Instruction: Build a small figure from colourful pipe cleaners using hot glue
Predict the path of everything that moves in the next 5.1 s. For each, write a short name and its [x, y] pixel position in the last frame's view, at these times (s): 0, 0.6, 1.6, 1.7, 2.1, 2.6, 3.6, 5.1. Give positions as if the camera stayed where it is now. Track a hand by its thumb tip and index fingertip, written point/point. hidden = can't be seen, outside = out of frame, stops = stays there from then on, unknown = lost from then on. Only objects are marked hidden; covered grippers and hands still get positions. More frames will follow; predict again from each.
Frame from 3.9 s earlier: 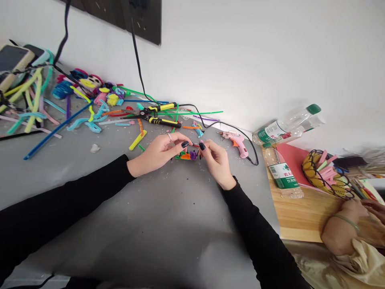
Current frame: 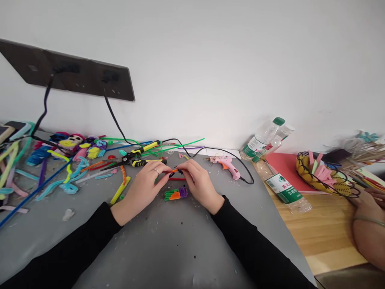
right hand: [184, 169]/[175, 171] [178, 174]/[172, 175] [180, 174]/[174, 174] [180, 174]/[174, 174] [180, 174]/[173, 174] [179, 175]/[173, 175] [180, 175]/[175, 177] [178, 176]/[176, 181]

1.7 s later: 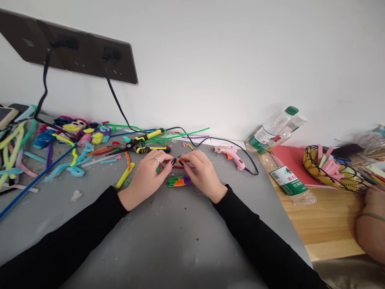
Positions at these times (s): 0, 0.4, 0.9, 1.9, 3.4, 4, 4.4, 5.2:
left hand: [169, 160]/[173, 162] [169, 160]/[172, 162] [170, 160]/[172, 162] [170, 160]/[172, 158] [173, 165]/[177, 164] [173, 163]/[175, 152] [176, 165]/[177, 153] [173, 163]/[175, 151]

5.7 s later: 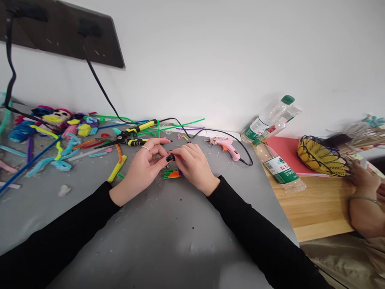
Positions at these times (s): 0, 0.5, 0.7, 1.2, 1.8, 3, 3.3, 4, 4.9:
left hand: [170, 156]/[169, 146] [170, 156]/[169, 143] [169, 156]/[169, 143] [168, 154]/[169, 143] [165, 152]/[168, 144] [166, 159]/[170, 155] [167, 160]/[171, 159] [164, 154]/[167, 153] [160, 150]/[168, 147]
right hand: [175, 155]/[171, 157] [176, 154]/[172, 155] [177, 154]/[172, 155] [175, 156]/[175, 161] [177, 155]/[175, 158] [172, 158]/[176, 165] [172, 160]/[175, 167] [173, 161]/[171, 166] [176, 158]/[168, 162]

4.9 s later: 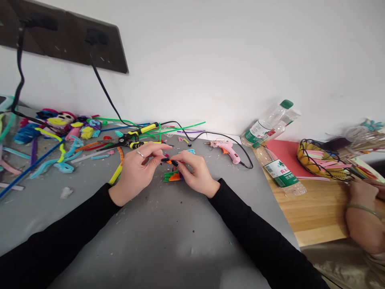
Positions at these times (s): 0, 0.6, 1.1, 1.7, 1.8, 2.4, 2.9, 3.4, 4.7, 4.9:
left hand: [162, 153]/[170, 150] [167, 153]/[167, 147] [167, 152]/[166, 146] [166, 154]/[166, 146] [165, 154]/[166, 146] [167, 156]/[167, 150] [167, 156]/[166, 146] [166, 152]/[167, 145] [167, 158]/[171, 155] [168, 159]/[173, 150]

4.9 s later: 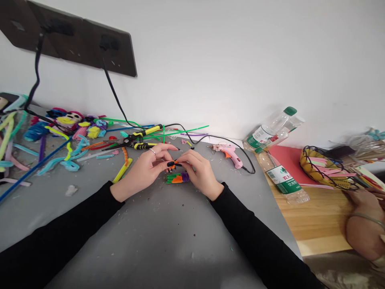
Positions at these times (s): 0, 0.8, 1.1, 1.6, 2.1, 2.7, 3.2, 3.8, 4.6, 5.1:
short orange pipe cleaner: [175, 163] [173, 160] [172, 160] [175, 160] [173, 162] [173, 164] [172, 161] [171, 161] [173, 156] [175, 159]
left hand: [171, 161]/[176, 152] [175, 160]/[177, 150] [174, 162]/[177, 151] [176, 160]/[179, 152] [171, 159]/[175, 148] [174, 159]/[175, 148] [172, 156]/[170, 148] [173, 156]/[169, 147] [172, 153]/[167, 152] [175, 158]/[172, 153]
right hand: [182, 160]/[176, 165] [181, 160]/[175, 162] [179, 162]/[175, 163] [180, 162]/[176, 165] [181, 161]/[176, 163] [181, 163]/[178, 168] [180, 164]/[174, 164] [178, 164]/[171, 163] [178, 161]/[174, 155] [181, 160]/[174, 160]

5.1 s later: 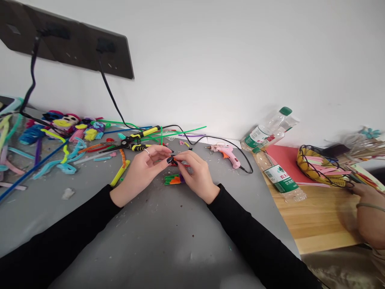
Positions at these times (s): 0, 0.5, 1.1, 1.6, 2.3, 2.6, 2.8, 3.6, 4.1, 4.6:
left hand: [173, 159]/[170, 154] [171, 157]/[167, 167] [170, 158]/[163, 171] [169, 159]/[164, 171] [168, 157]/[163, 170] [167, 157]/[163, 170] [167, 158]/[163, 170] [166, 154]/[164, 168] [165, 154]/[165, 165] [167, 154]/[167, 164]

